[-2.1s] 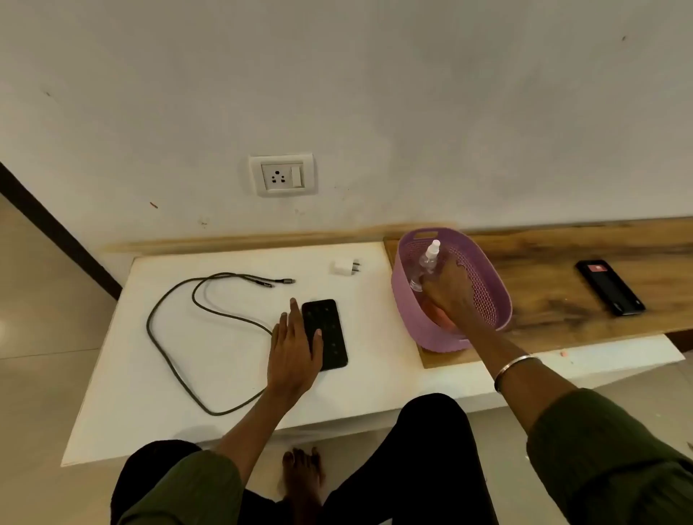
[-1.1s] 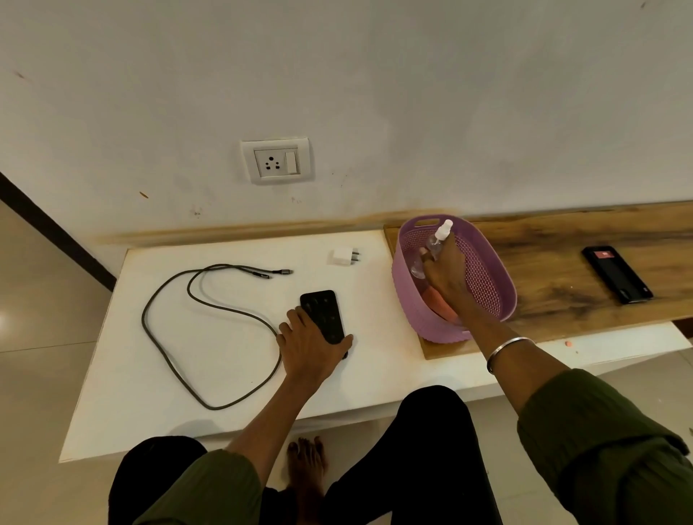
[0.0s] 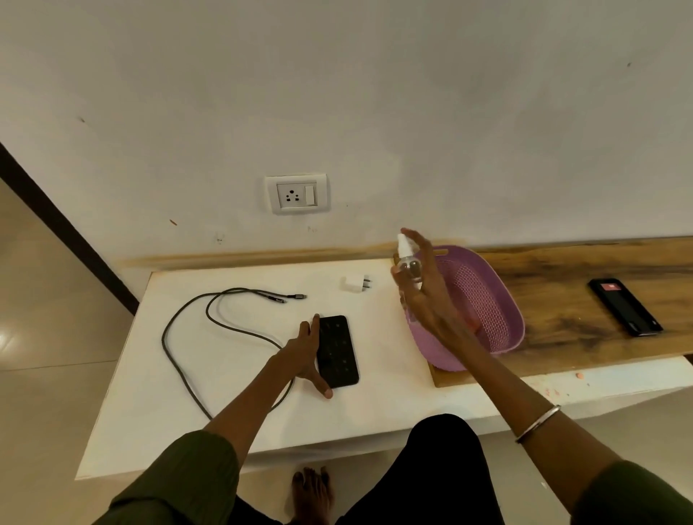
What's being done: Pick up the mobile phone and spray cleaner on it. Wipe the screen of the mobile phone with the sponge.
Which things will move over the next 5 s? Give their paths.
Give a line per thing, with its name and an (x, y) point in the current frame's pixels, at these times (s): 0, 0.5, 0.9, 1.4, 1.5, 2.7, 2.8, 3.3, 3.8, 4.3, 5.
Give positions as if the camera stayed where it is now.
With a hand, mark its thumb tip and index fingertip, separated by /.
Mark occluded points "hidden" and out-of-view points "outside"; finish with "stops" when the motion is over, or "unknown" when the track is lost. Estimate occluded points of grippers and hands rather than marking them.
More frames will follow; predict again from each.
clear spray bottle: (409, 265) (374, 334) (370, 337) (378, 336) (381, 338) (466, 254) (460, 260) (431, 275) (434, 279) stops
flat orange sponge: (470, 323) (470, 323) (470, 323) (470, 323) (470, 323) (470, 323) (470, 323) (470, 323) (470, 323) (451, 317) (449, 259)
right hand: (391, 273)/(404, 237) (362, 339)/(361, 302) (359, 342)/(359, 308) (369, 340)/(368, 309) (370, 341)/(369, 310) (463, 238)/(472, 236) (452, 250)/(464, 247) (424, 273)/(433, 266) (445, 306)/(455, 289) (459, 322)/(461, 315) (455, 270)/(449, 273)

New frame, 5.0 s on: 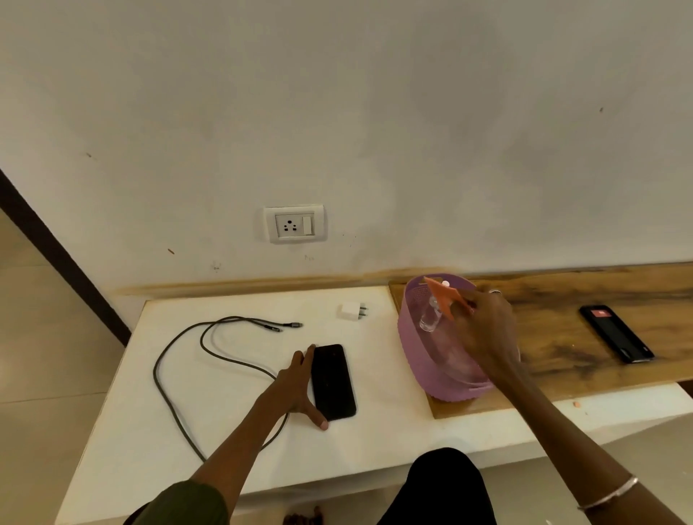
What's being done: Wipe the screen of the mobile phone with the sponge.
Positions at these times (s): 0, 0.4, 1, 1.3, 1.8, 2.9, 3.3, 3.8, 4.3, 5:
flat orange sponge: (445, 298) (346, 330) (331, 344) (337, 364) (348, 400) (327, 391) (318, 363) (313, 357) (312, 365) (308, 378)
right hand: (449, 298)/(443, 300) (368, 345)/(351, 319) (323, 362)/(337, 356) (326, 384)/(343, 364) (361, 431)/(351, 392) (346, 413)/(325, 382) (317, 385)/(325, 363) (340, 375)/(309, 361) (313, 372)/(314, 383) (306, 379)/(293, 380)

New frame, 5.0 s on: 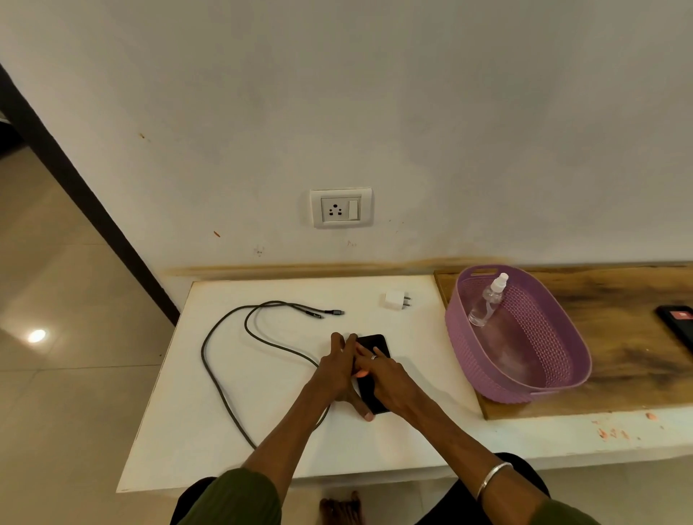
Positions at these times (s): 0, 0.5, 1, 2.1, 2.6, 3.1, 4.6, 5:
flat orange sponge: (362, 371) (369, 386) (383, 400) (409, 394) (392, 360) (380, 345) (394, 350) (379, 345)
plain black smartphone: (375, 375) (378, 367) (383, 370) (387, 368) (390, 378) (385, 378) (392, 376) (383, 379)
left hand: (372, 416)/(354, 335) (375, 420)/(357, 334) (381, 420)/(357, 336) (394, 416)/(363, 335) (392, 416)/(364, 336) (388, 418)/(362, 337) (393, 417)/(367, 337) (386, 418)/(360, 337)
right hand: (355, 370)/(341, 370) (365, 388)/(368, 379) (391, 410)/(384, 394) (430, 411)/(403, 384) (417, 378)/(388, 354) (386, 372)/(389, 346) (392, 374)/(398, 354) (374, 370)/(382, 351)

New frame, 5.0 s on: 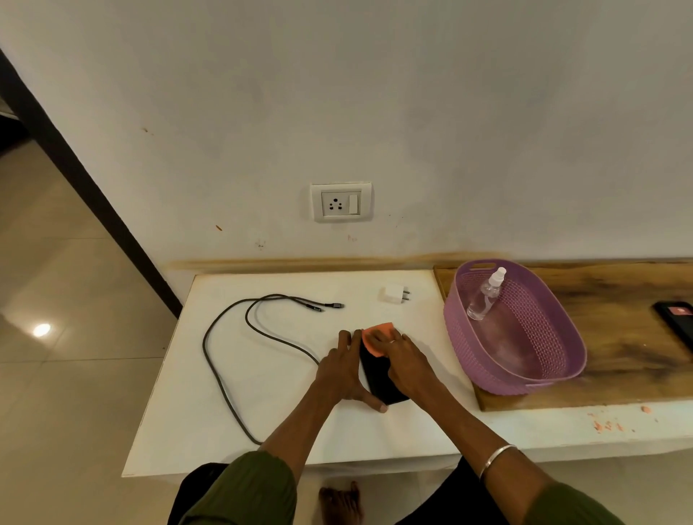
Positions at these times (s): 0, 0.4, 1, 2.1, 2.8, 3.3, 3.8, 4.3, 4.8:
flat orange sponge: (378, 338) (372, 349) (376, 370) (396, 402) (418, 405) (402, 436) (504, 339) (518, 336) (505, 344)
plain black smartphone: (381, 370) (387, 362) (383, 354) (383, 368) (386, 373) (386, 376) (387, 378) (400, 371) (395, 367)
right hand: (373, 362)/(381, 344) (360, 380)/(365, 363) (389, 393)/(360, 365) (420, 423)/(383, 388) (439, 434)/(408, 387) (434, 458)/(389, 421) (508, 327)/(505, 313) (520, 330)/(522, 320) (511, 338)/(511, 335)

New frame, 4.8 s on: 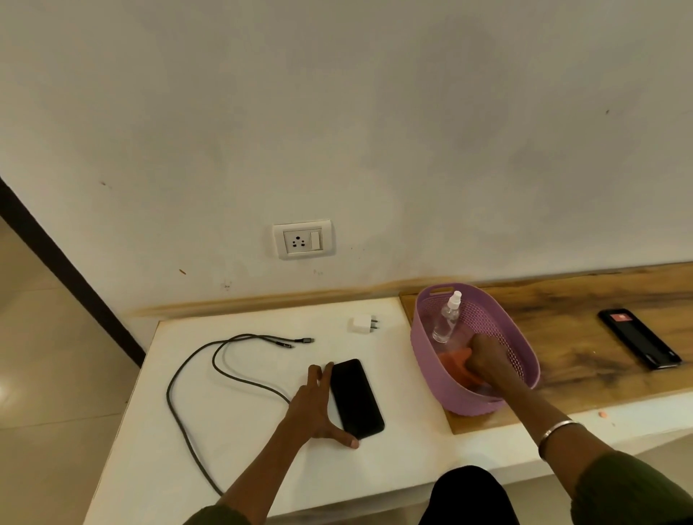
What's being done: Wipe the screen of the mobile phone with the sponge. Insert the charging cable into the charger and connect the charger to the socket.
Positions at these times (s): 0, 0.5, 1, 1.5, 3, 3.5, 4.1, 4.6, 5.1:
black charging cable: (217, 389) (217, 389) (217, 389) (217, 389) (239, 379) (215, 379) (187, 396) (181, 399) (182, 400)
white charger plug: (363, 324) (363, 324) (363, 324) (361, 326) (336, 295) (340, 230) (348, 199) (346, 202) (346, 208)
left hand: (359, 447)/(330, 360) (353, 447)/(327, 361) (346, 407)/(324, 360) (286, 357)/(293, 354) (277, 295)/(291, 292) (291, 223)/(305, 218) (305, 198)/(312, 192) (303, 199)/(310, 193) (305, 200)/(314, 201)
right hand: (473, 358)/(473, 355) (482, 343)/(471, 336) (471, 337)/(457, 333) (382, 335)/(366, 333) (341, 309)/(332, 281) (346, 249)/(338, 215) (355, 220)/(347, 180) (351, 223)/(340, 184) (350, 227)/(341, 191)

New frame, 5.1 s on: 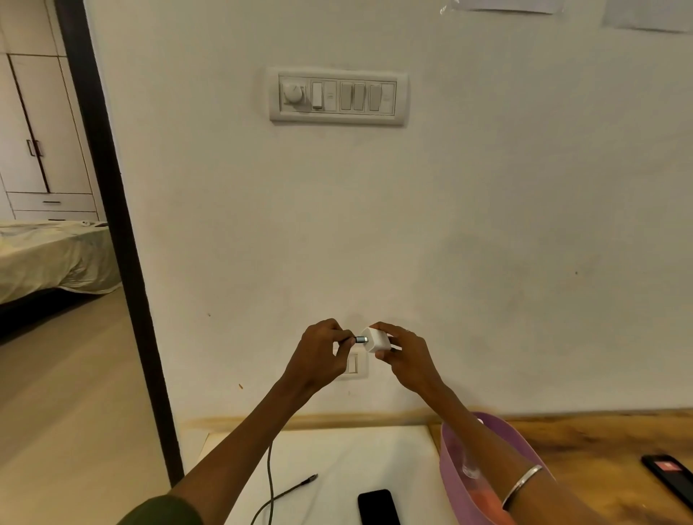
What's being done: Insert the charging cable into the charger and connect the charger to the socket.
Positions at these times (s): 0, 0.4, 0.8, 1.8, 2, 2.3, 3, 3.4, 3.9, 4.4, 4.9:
black charging cable: (270, 473) (268, 480) (267, 482) (272, 484) (271, 493) (266, 500) (323, 414) (331, 410) (332, 408) (337, 399) (260, 498)
white charger plug: (377, 340) (376, 345) (372, 349) (371, 338) (368, 340) (366, 344) (339, 375) stops
left hand: (351, 336)/(357, 337) (351, 342)/(356, 347) (350, 346)/(352, 353) (346, 340)/(348, 339) (349, 349)/(350, 346) (345, 354)/(348, 355) (339, 374)/(336, 389) (341, 375)/(339, 390) (338, 370)/(336, 387) (342, 364)/(339, 381) (249, 485)/(255, 484)
right hand: (380, 356)/(374, 329) (379, 360)/(373, 336) (374, 364)/(366, 340) (378, 347)/(377, 340) (374, 346)/(369, 349) (366, 350)/(365, 346) (392, 448)/(388, 441) (403, 458)/(397, 449) (395, 472)/(389, 464) (386, 460)/(380, 455) (384, 474)/(377, 467)

